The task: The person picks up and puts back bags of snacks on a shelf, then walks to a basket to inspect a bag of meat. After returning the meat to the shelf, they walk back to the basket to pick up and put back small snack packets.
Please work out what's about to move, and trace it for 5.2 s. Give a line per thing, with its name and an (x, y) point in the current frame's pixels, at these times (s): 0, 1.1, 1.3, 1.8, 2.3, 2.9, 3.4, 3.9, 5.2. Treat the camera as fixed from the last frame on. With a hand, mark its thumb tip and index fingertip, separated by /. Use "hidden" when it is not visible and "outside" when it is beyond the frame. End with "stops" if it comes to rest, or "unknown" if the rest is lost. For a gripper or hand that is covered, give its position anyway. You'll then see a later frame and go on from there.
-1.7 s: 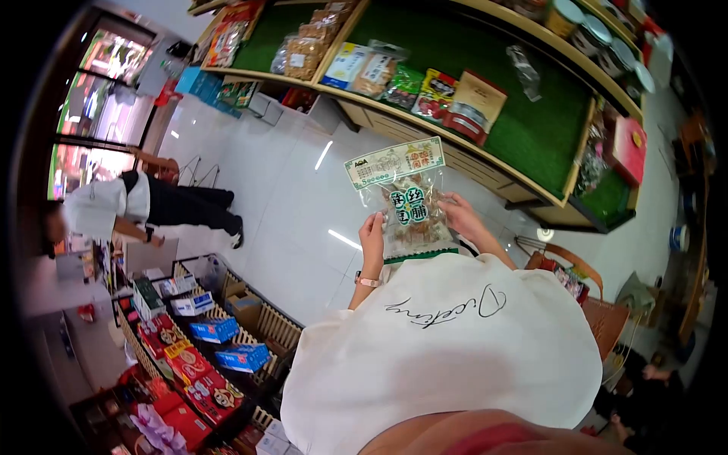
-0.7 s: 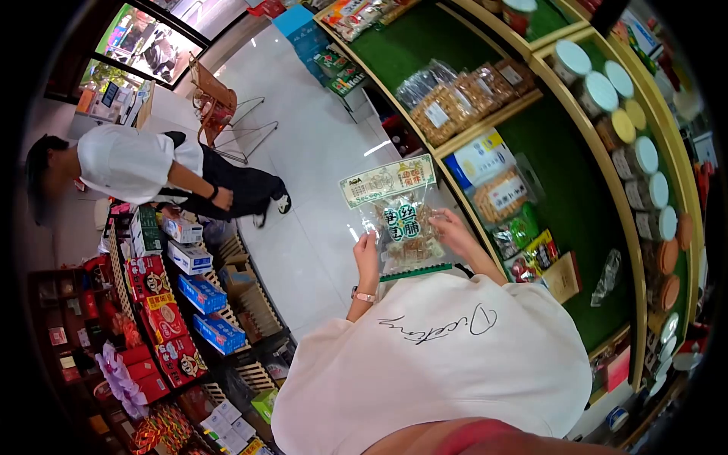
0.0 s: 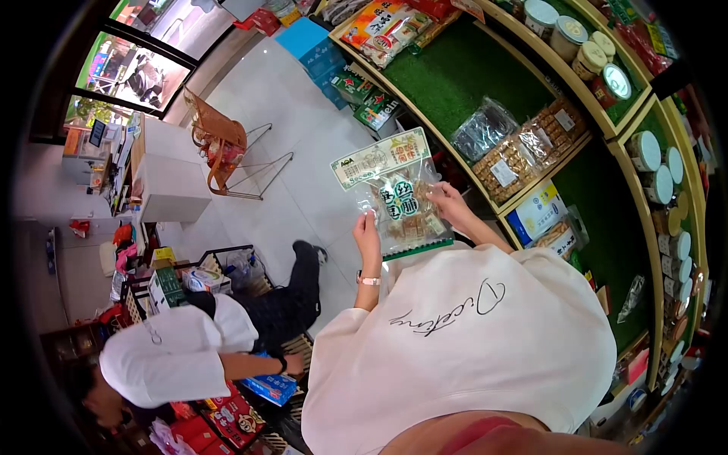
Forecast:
clear snack bag with green and white label: (397, 197) (410, 51) (416, 54) (421, 55) (430, 60) (430, 60) (430, 60) hidden hidden
left hand: (371, 213)/(378, 215) (393, 50)/(393, 55) (401, 52)/(401, 55) (409, 55)/(409, 57) (396, 64)/(393, 66) (396, 90)/(395, 89) (431, 248)/(431, 249) (478, 247)/(476, 244) (533, 397)/(531, 394)
right hand: (430, 195)/(429, 189) (428, 74)/(431, 77) (429, 75)/(433, 79) (431, 75)/(435, 78) (410, 106)/(417, 109) (368, 235)/(371, 238) (368, 285)/(369, 286) (390, 310)/(387, 308) (477, 426)/(476, 423)

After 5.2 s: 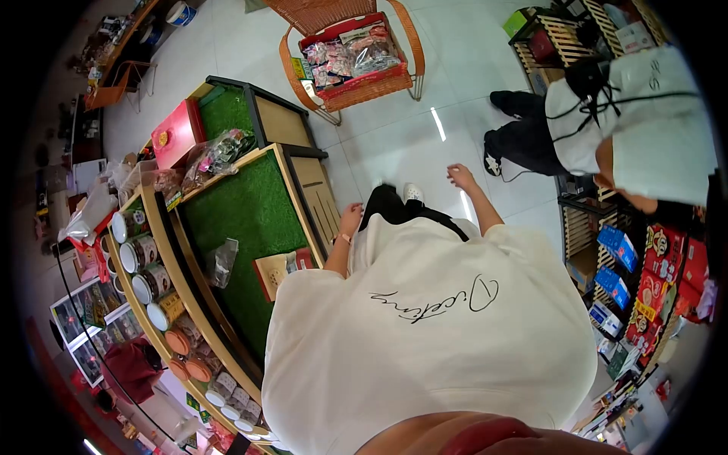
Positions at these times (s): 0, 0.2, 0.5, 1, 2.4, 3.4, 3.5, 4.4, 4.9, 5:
bag of braised duck wings with cream and red label: (371, 50) (371, 50) (371, 50) (371, 50) (368, 49) (356, 14) (346, 10) (330, 181) (346, 278) (341, 292)
left hand: (360, 207)/(362, 205) (352, 182)/(353, 181) (321, 153)/(324, 154) (315, 91)/(318, 94) (358, 60)/(357, 65) (334, 19)/(346, 26) (327, 16)/(340, 21) (381, 166)/(366, 176) (384, 254)/(375, 264) (378, 265)/(371, 275)
right hand: (448, 171)/(447, 170) (426, 145)/(426, 144) (418, 126)/(420, 127) (386, 75)/(387, 77) (382, 57)/(390, 58) (366, 8)/(373, 8) (360, 3)/(361, 5) (350, 115)/(316, 136) (339, 242)/(314, 261) (333, 256)/(310, 276)

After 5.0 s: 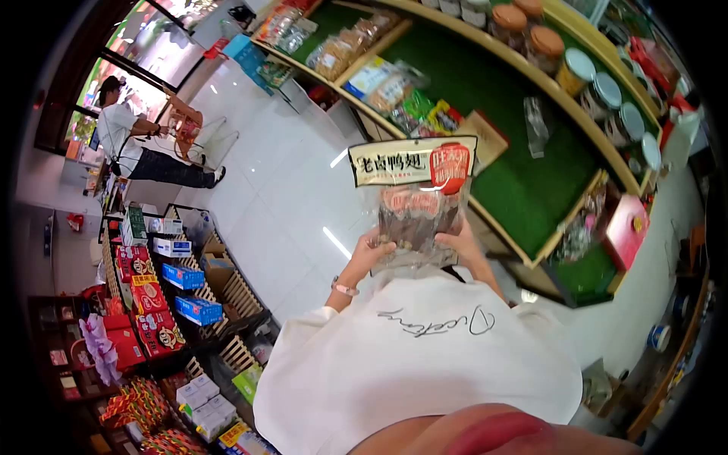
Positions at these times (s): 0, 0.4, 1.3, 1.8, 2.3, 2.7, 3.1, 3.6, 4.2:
bag of braised duck wings with cream and red label: (414, 204) (372, 147) (253, 94) (233, 73) (225, 56) (223, 45) (228, 36) (252, 25) (292, 11)
left hand: (395, 252)/(396, 235) (373, 191)/(368, 179) (249, 121)/(251, 116) (227, 89)/(231, 88) (220, 68)/(224, 69) (216, 56)/(219, 56) (217, 45)/(223, 44) (238, 30)/(244, 31) (286, 5)/(290, 8)
right hand: (436, 244)/(448, 204) (403, 166)/(406, 139) (268, 99)/(279, 85) (245, 74)/(253, 67) (232, 54)/(243, 49) (225, 46)/(235, 41) (234, 34)/(243, 33) (290, 33)/(299, 31) (288, 30)/(293, 24)

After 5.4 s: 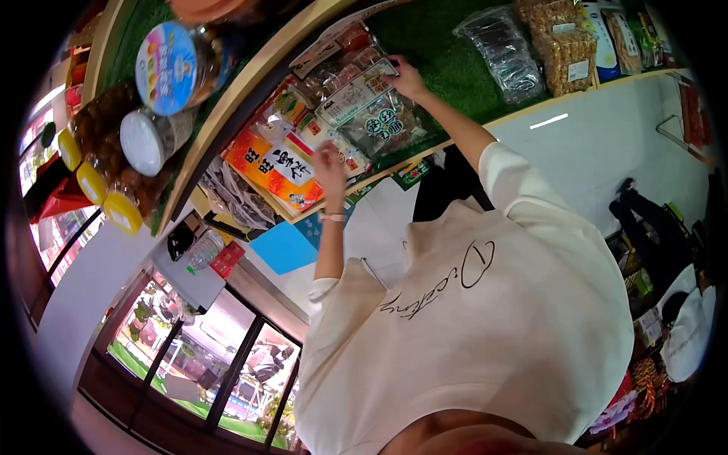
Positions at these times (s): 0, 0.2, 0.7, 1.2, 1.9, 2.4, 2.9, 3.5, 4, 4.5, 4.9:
left hand: (335, 151)/(330, 144) (389, 178)/(384, 169) (389, 205)/(391, 203) (469, 156)/(469, 156) (572, 165)/(571, 163) (633, 148)/(627, 144) (672, 148)/(668, 147) (699, 139)/(696, 137) unknown
right hand: (383, 80)/(391, 58) (404, 101)/(421, 74) (515, 227)/(523, 219) (599, 310)/(614, 295) unknown

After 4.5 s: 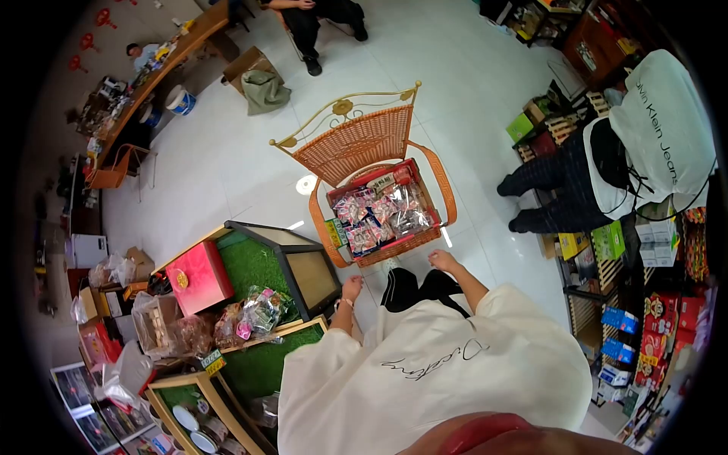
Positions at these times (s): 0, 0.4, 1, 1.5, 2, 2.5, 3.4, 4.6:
small pink, white and blue snack packet: (383, 209) (383, 209) (385, 205) (389, 206) (394, 220) (370, 258) (443, 407) outside
left hand: (360, 277)/(362, 276) (366, 245)/(365, 246) (378, 216)/(370, 204) (385, 212)/(379, 205) (387, 217)/(385, 217) (366, 259)/(365, 258) (449, 417)/(445, 413) outside
right hand: (429, 260)/(430, 258) (406, 242)/(407, 243) (383, 212)/(381, 215) (389, 204)/(400, 203) (398, 212)/(395, 196) (376, 255)/(363, 236) (445, 413)/(424, 406) outside

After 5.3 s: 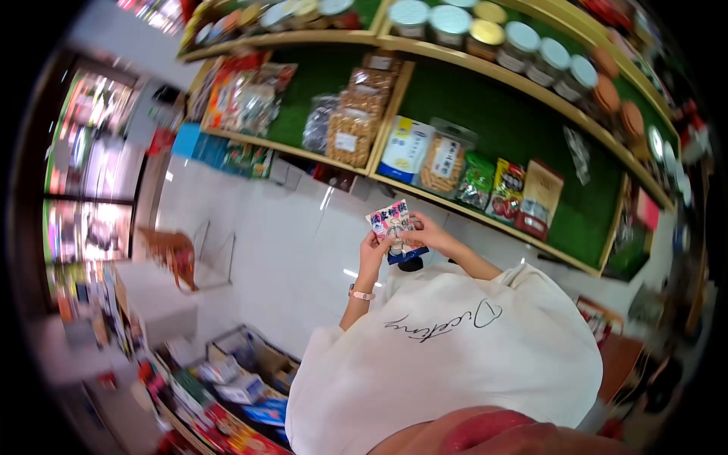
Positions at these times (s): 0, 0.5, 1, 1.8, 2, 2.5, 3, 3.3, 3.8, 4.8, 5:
small pink, white and blue snack packet: (397, 231) (491, 244) (557, 314) (574, 266) (572, 239) (558, 231) (559, 232) (559, 232) hidden hidden hidden
left hand: (393, 238)/(391, 231) (489, 245)/(488, 240) (558, 311)/(558, 304) (576, 254)/(574, 255) (574, 229)/(572, 230) (555, 219)/(555, 219) (561, 224)/(564, 209) (575, 243)/(577, 233) (570, 337)/(567, 334) (596, 338)/(595, 335) (600, 341)/(602, 333)
right hand: (403, 233)/(404, 218) (496, 250)/(501, 241) (563, 319)/(562, 313) (579, 273)/(580, 268) (578, 249)/(578, 248) (564, 238)/(566, 237) (567, 289)/(566, 290) (539, 341)/(536, 343) (525, 378)/(521, 378) (575, 368)/(572, 368) (590, 353)/(589, 352)

